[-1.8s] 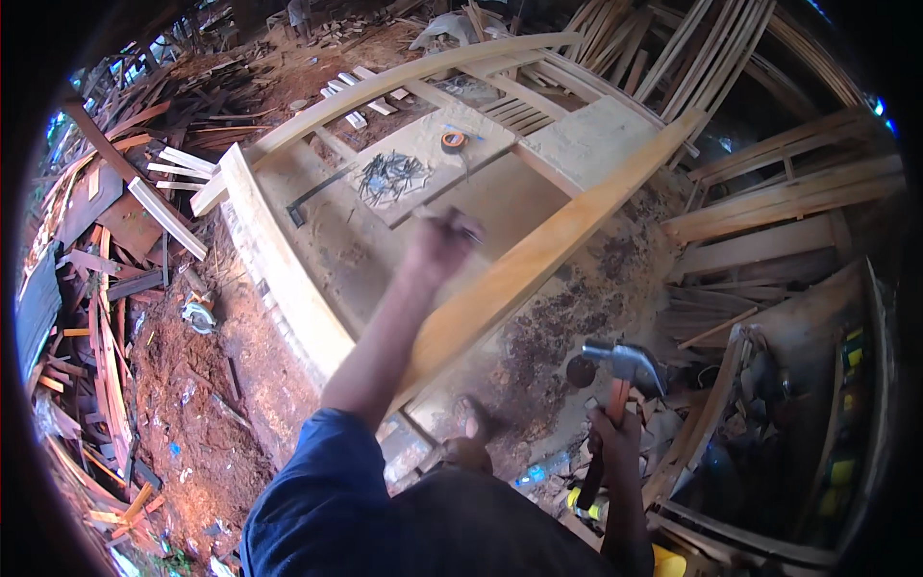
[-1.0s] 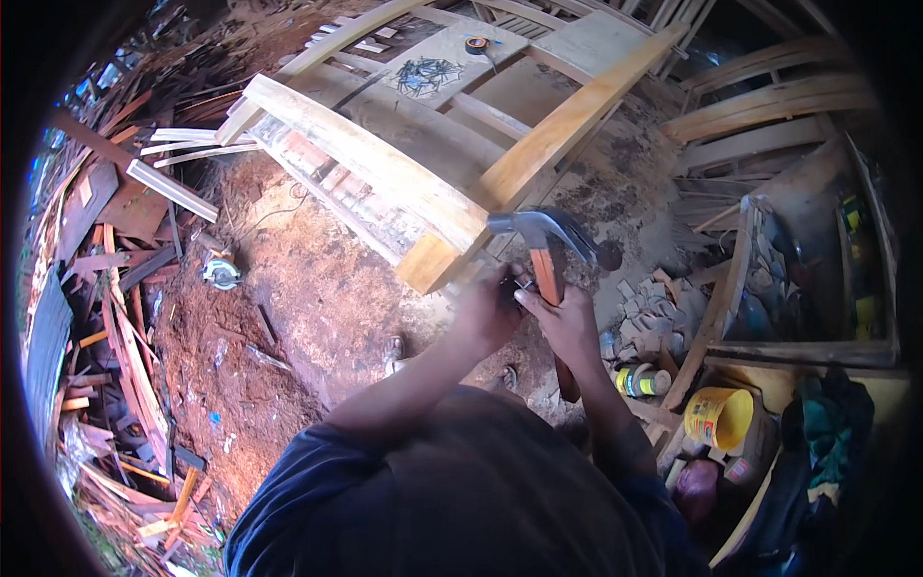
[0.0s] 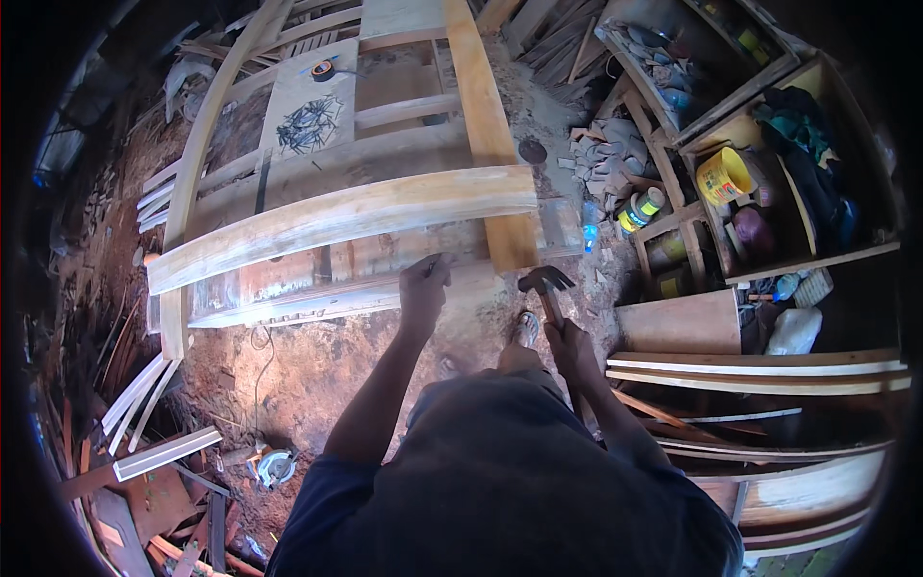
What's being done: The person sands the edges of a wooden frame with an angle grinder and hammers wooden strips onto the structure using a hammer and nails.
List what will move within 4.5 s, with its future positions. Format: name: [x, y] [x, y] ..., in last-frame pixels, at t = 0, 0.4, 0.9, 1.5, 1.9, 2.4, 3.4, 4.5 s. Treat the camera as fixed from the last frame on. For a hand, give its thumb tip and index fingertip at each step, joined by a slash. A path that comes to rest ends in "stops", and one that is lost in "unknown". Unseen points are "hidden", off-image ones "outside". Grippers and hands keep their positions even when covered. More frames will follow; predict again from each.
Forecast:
claw hammer with wooden handle: [552, 309] [547, 279] [608, 248] [568, 228] [568, 233] [576, 229] [594, 233] [573, 244]
handful of nails: [434, 267] [489, 224] [502, 232] [515, 225] [516, 225] [503, 203] [481, 252] [486, 232]
left hand: [446, 256]/[454, 260] [499, 221]/[496, 220] [509, 231]/[507, 226] [520, 229]/[521, 223] [518, 232]/[524, 224] [502, 213]/[511, 207] [483, 237]/[490, 241] [494, 230]/[491, 230]
right hand: [550, 325]/[557, 333] [547, 292]/[553, 310] [611, 275]/[609, 282] [591, 252]/[600, 243] [594, 252]/[607, 246] [595, 261]/[609, 256] [597, 264]/[599, 274] [586, 274]/[594, 283]

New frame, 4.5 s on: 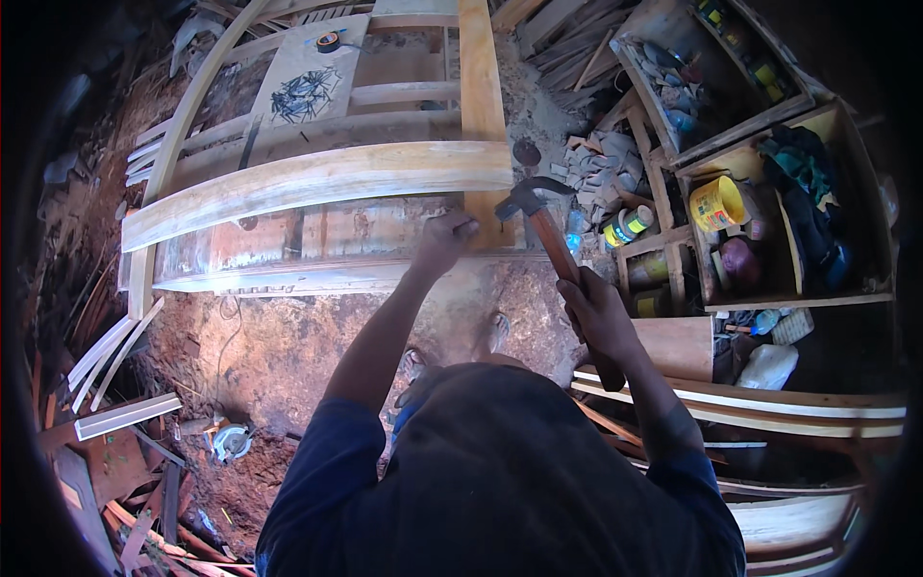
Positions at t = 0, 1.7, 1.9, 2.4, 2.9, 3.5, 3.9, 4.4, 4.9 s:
claw hammer with wooden handle: [557, 251] [618, 84] [517, 232] [585, 153] [591, 123] [565, 105] [554, 96] [541, 72] [557, 40]
handful of nails: [467, 226] [374, 329] [383, 327] [413, 218] [481, 159] [471, 161] [480, 160] [484, 159] [432, 143]
left hand: [476, 226]/[473, 225] [374, 322]/[382, 317] [381, 314]/[389, 313] [417, 215]/[420, 211] [492, 153]/[485, 151] [483, 154]/[476, 151] [483, 158]/[481, 149] [491, 158]/[487, 153] [440, 139]/[435, 139]
right hand: [566, 283]/[573, 294] [560, 182]/[580, 180] [549, 247]/[567, 240] [597, 187]/[603, 199] [611, 141]/[615, 148] [597, 120]/[598, 126] [590, 106]/[588, 103] [586, 96]/[580, 83] [601, 63]/[597, 64]

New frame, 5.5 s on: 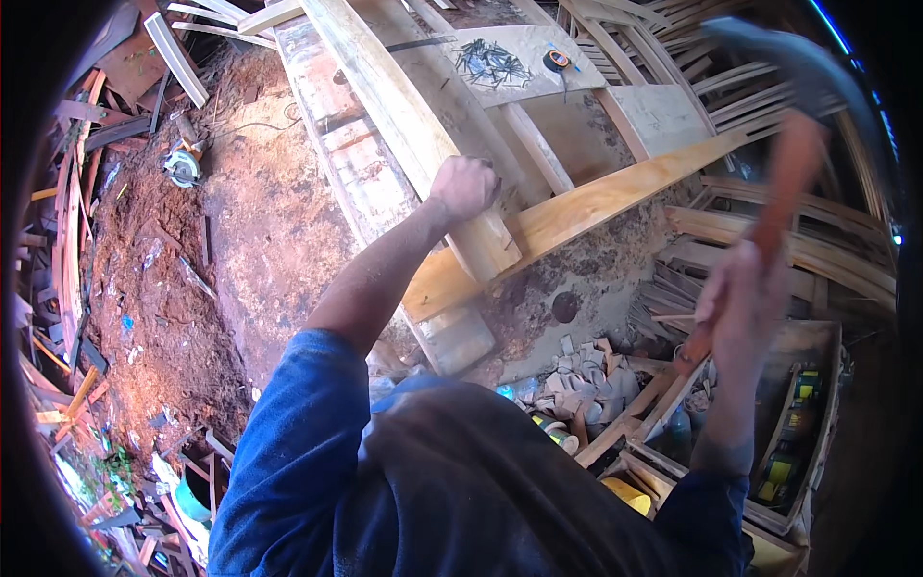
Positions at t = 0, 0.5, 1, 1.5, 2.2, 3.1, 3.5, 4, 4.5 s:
claw hammer with wooden handle: [782, 188] [617, 260] [605, 287] [603, 293] [592, 302] [572, 298] [557, 280] [545, 290] [547, 287]
handful of nails: [487, 182] [488, 172] [455, 240] [461, 249] [444, 262] [472, 260] [469, 260] [472, 262] [384, 217]
left hand: [493, 186]/[482, 190] [494, 185]/[493, 180] [469, 245]/[472, 246] [469, 242]/[476, 245] [445, 276]/[442, 270] [476, 272]/[476, 264] [466, 268]/[477, 260] [476, 279]/[482, 260] [395, 215]/[398, 208]
right hand: [714, 240]/[702, 250] [610, 308]/[612, 310] [599, 326]/[594, 336] [596, 332]/[590, 340] [587, 340]/[581, 347] [579, 341]/[580, 340] [573, 330]/[590, 314] [568, 336]/[588, 330] [566, 336]/[581, 326]

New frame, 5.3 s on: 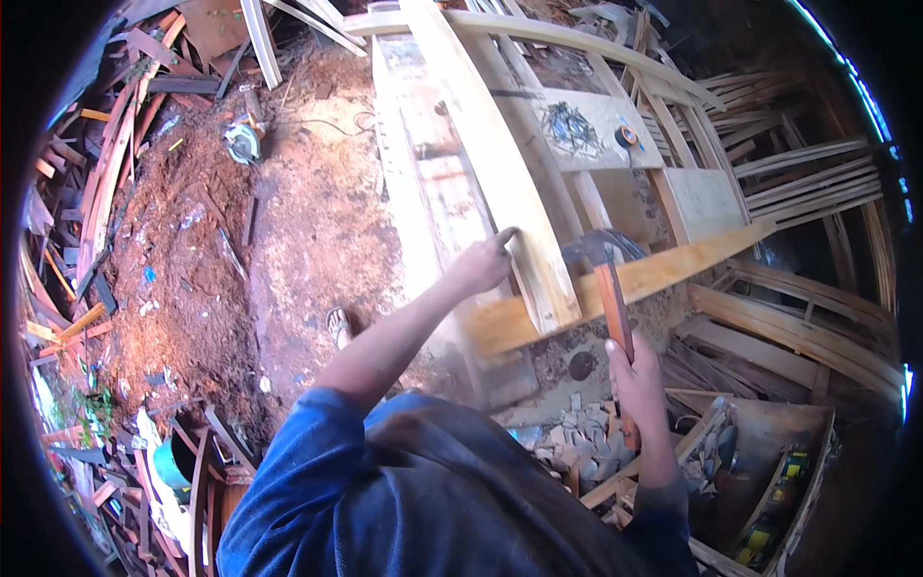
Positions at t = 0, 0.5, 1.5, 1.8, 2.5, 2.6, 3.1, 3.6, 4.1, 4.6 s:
claw hammer with wooden handle: [613, 307] [479, 215] [425, 35] [418, 22] [371, 35] [374, 33] [369, 28] [385, 6] [389, 4] [381, 18]
handful of nails: [502, 247] [275, 280] [344, 41] [369, 36] [383, 18] [399, 19] [395, 24] [397, 29] [427, 30] [432, 41]
left hand: [503, 255]/[514, 227] [284, 268]/[282, 271] [352, 36]/[355, 48] [384, 36]/[372, 39] [379, 19]/[386, 23] [398, 18]/[397, 25] [396, 24]/[398, 28] [394, 29]/[399, 32] [426, 31]/[434, 35] [426, 40]/[432, 45]
right hand: [610, 345]/[613, 349] [470, 244]/[471, 258] [405, 42]/[401, 48] [393, 25]/[385, 30] [347, 33]/[339, 41] [349, 33]/[340, 42] [342, 29]/[336, 39] [362, 10]/[363, 15] [367, 6]/[367, 13] [360, 18]/[360, 27]

